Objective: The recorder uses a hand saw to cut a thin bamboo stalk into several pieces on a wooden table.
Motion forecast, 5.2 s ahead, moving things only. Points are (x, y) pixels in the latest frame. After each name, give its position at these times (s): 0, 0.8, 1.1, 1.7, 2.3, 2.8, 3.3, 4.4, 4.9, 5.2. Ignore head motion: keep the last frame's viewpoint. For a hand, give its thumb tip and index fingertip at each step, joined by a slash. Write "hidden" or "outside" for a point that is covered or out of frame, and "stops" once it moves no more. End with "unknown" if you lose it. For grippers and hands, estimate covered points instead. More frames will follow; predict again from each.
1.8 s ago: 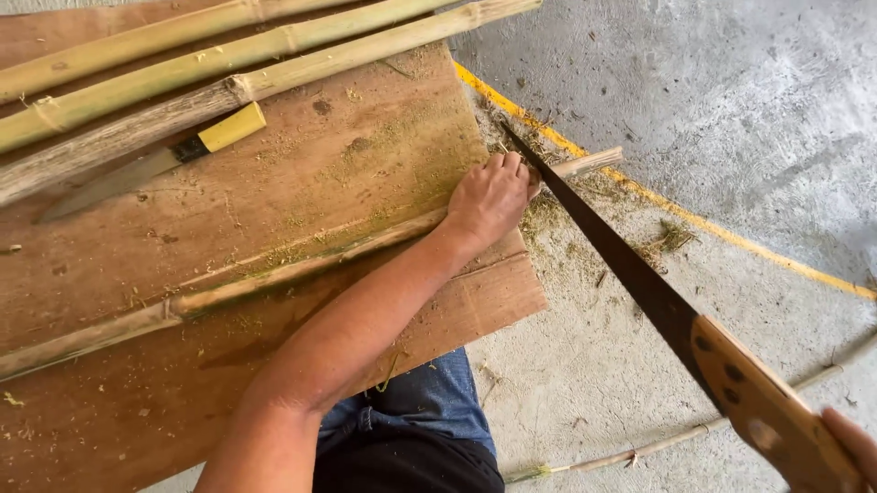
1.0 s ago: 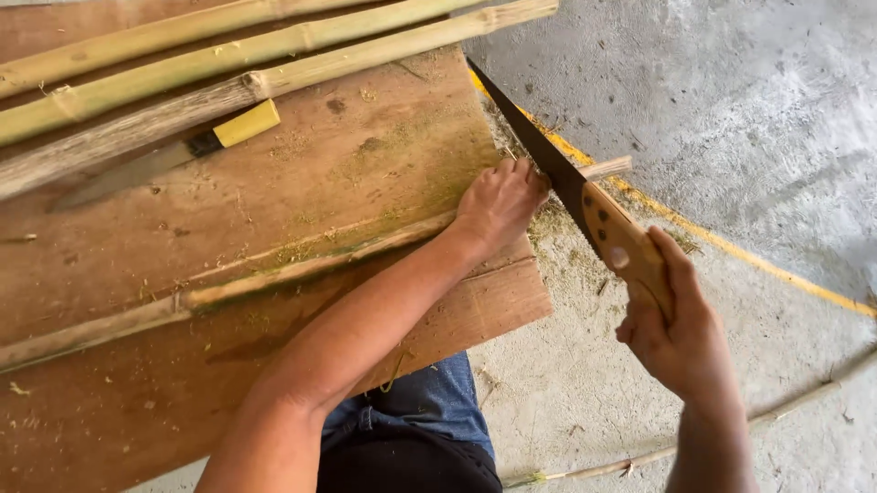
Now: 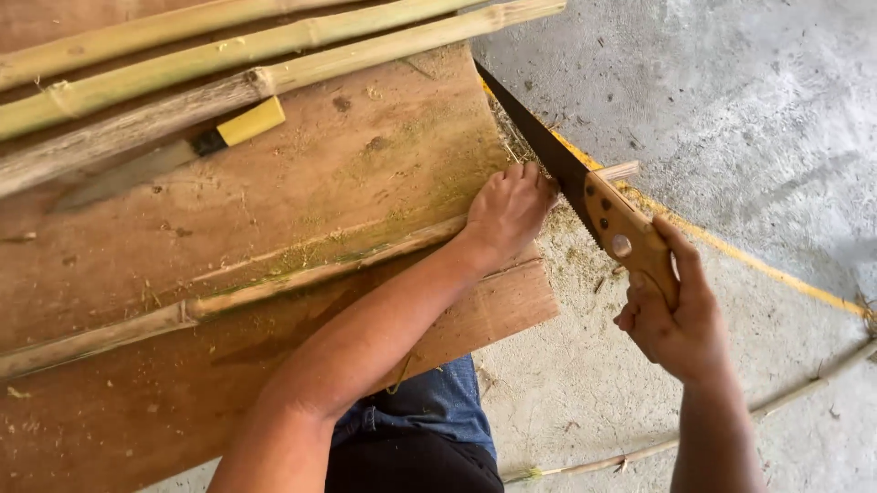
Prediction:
hand saw with wooden handle: (588, 199) (620, 256) (707, 364) (577, 204) (683, 313) (621, 268) (608, 243) (601, 249) (654, 318) (599, 241)
thin bamboo stalk: (312, 273) (306, 263) (310, 268) (305, 284) (303, 270) (305, 277) (305, 275) (295, 278) (299, 279) (294, 264)
left hand: (547, 195)/(548, 190) (545, 195)/(551, 178) (546, 194)/(527, 191) (531, 185)/(551, 163) (523, 187)/(521, 178) (537, 186)/(532, 178) (521, 184)/(535, 177) (512, 188)/(492, 183) (503, 191)/(489, 181) (500, 188)/(519, 177)
right hand: (643, 280)/(660, 226) (681, 379)/(711, 316) (738, 444)/(774, 380) (628, 304)/(651, 244) (784, 455)/(815, 405) (676, 377)/(706, 324) (660, 349)/(685, 291) (658, 360)/(685, 305) (732, 446)/(761, 386) (674, 365)/(699, 306)

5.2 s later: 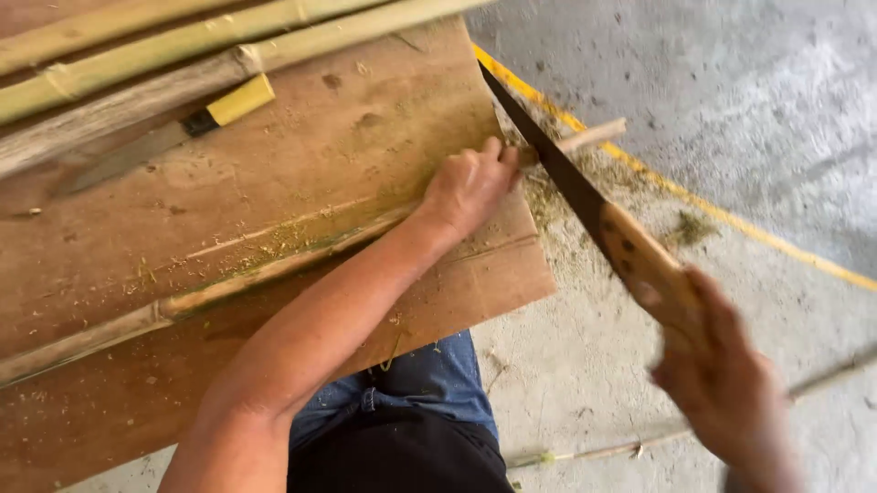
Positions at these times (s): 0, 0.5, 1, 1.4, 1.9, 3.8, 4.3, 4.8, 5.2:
hand saw with wooden handle: (603, 226) (582, 195) (652, 266) (664, 276) (574, 192) (646, 259) (654, 250) (608, 202) (570, 163)
thin bamboo stalk: (302, 260) (300, 270) (313, 273) (312, 278) (309, 281) (323, 285) (311, 277) (321, 277) (318, 277)
left hand: (502, 178)/(522, 166) (516, 174)/(499, 163) (522, 181)/(503, 169) (524, 187)/(507, 171) (518, 179)/(507, 169) (535, 192)/(513, 177) (532, 188)/(512, 171) (531, 184)/(509, 170) (531, 179)/(511, 166)
right hand: (686, 353)/(712, 290) (641, 298)/(664, 240) (731, 375)/(754, 316) (746, 396)/(771, 332) (641, 303)/(665, 240) (759, 375)/(779, 310) (775, 381)/(801, 315) unknown

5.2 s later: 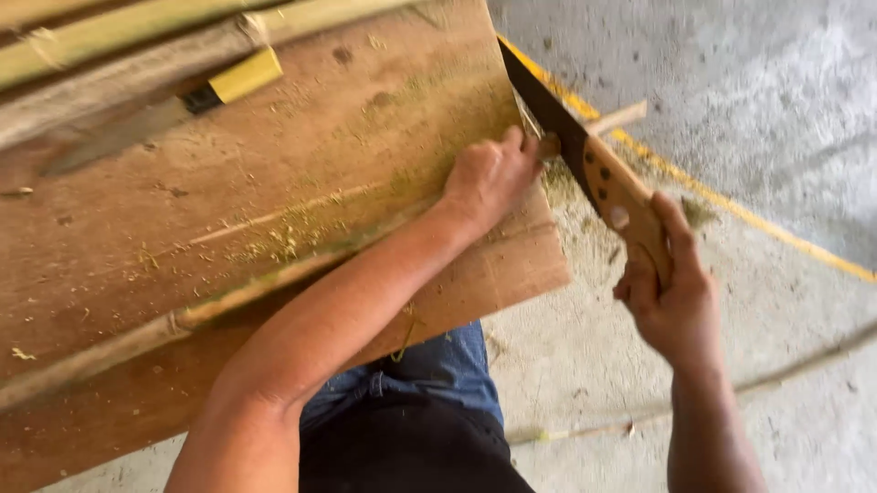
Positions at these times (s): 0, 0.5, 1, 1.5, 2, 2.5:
hand saw with wooden handle: (588, 162) (587, 170) (594, 190) (737, 355) (607, 186) (581, 179)
left hand: (540, 173)/(519, 158) (545, 181)/(540, 161) (545, 184)/(536, 162) (538, 174)/(513, 158) (537, 176)/(530, 157) (545, 189)/(531, 173)
right hand: (645, 257)/(665, 200) (654, 241)/(670, 183) (658, 278)/(680, 216) (762, 399)/(804, 327) (681, 295)/(699, 233) (638, 240)/(656, 182)

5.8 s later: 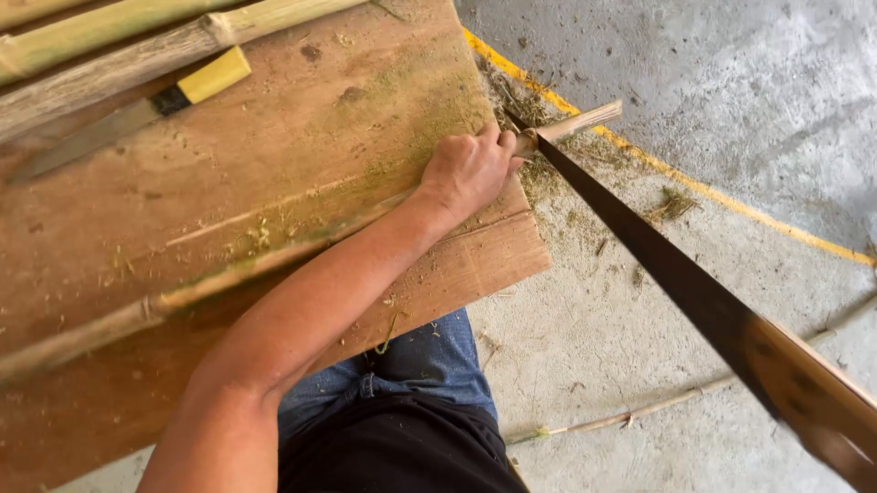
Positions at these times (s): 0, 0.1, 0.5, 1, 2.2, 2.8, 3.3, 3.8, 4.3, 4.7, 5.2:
hand saw with wooden handle: hidden hidden (554, 142) (552, 148) (558, 124) (554, 152) (605, 200) (643, 249) (561, 165) (560, 171) (565, 108)

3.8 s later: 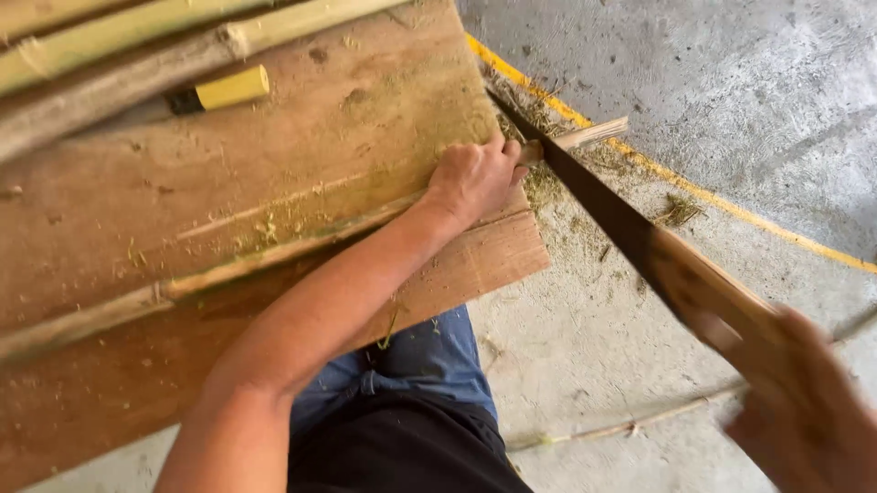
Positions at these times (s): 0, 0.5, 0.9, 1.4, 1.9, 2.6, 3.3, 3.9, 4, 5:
hand saw with wooden handle: (651, 255) (570, 171) (569, 176) (574, 114) (566, 183) (654, 247) (648, 266) (636, 241) (613, 222) (568, 171)
right hand: (713, 364)/(741, 292) (639, 241)/(658, 176) (630, 270)/(655, 215) (646, 83)/(636, 59) (601, 295)/(627, 260) (787, 401)/(812, 335) (749, 405)/(782, 354) (741, 361)/(759, 301) (696, 321)/(709, 259) (624, 242)/(645, 180)

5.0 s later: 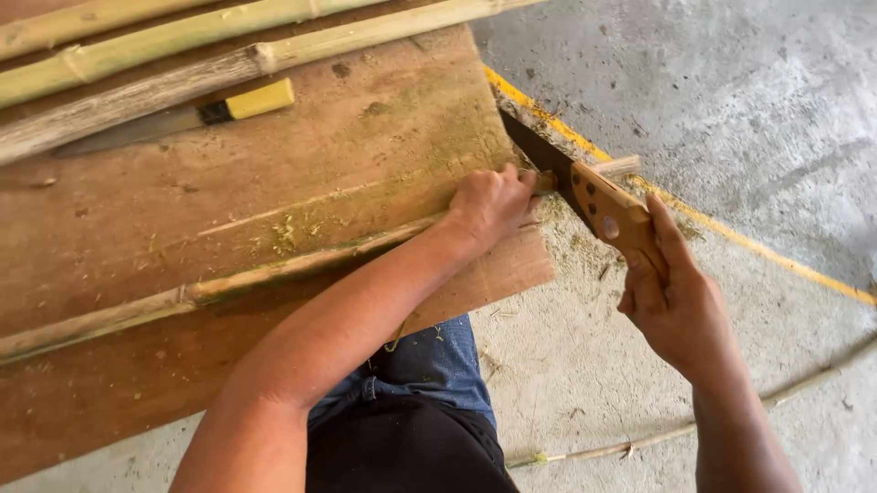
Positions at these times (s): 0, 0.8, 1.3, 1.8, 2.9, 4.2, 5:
hand saw with wooden handle: (580, 189) (594, 120) (573, 187) (598, 138) (636, 180) hidden (572, 181)
right hand: (632, 260)/(654, 201) (639, 86)/(632, 74) (611, 294)/(640, 255) (675, 133)/(669, 105) (668, 271)/(694, 242) unknown

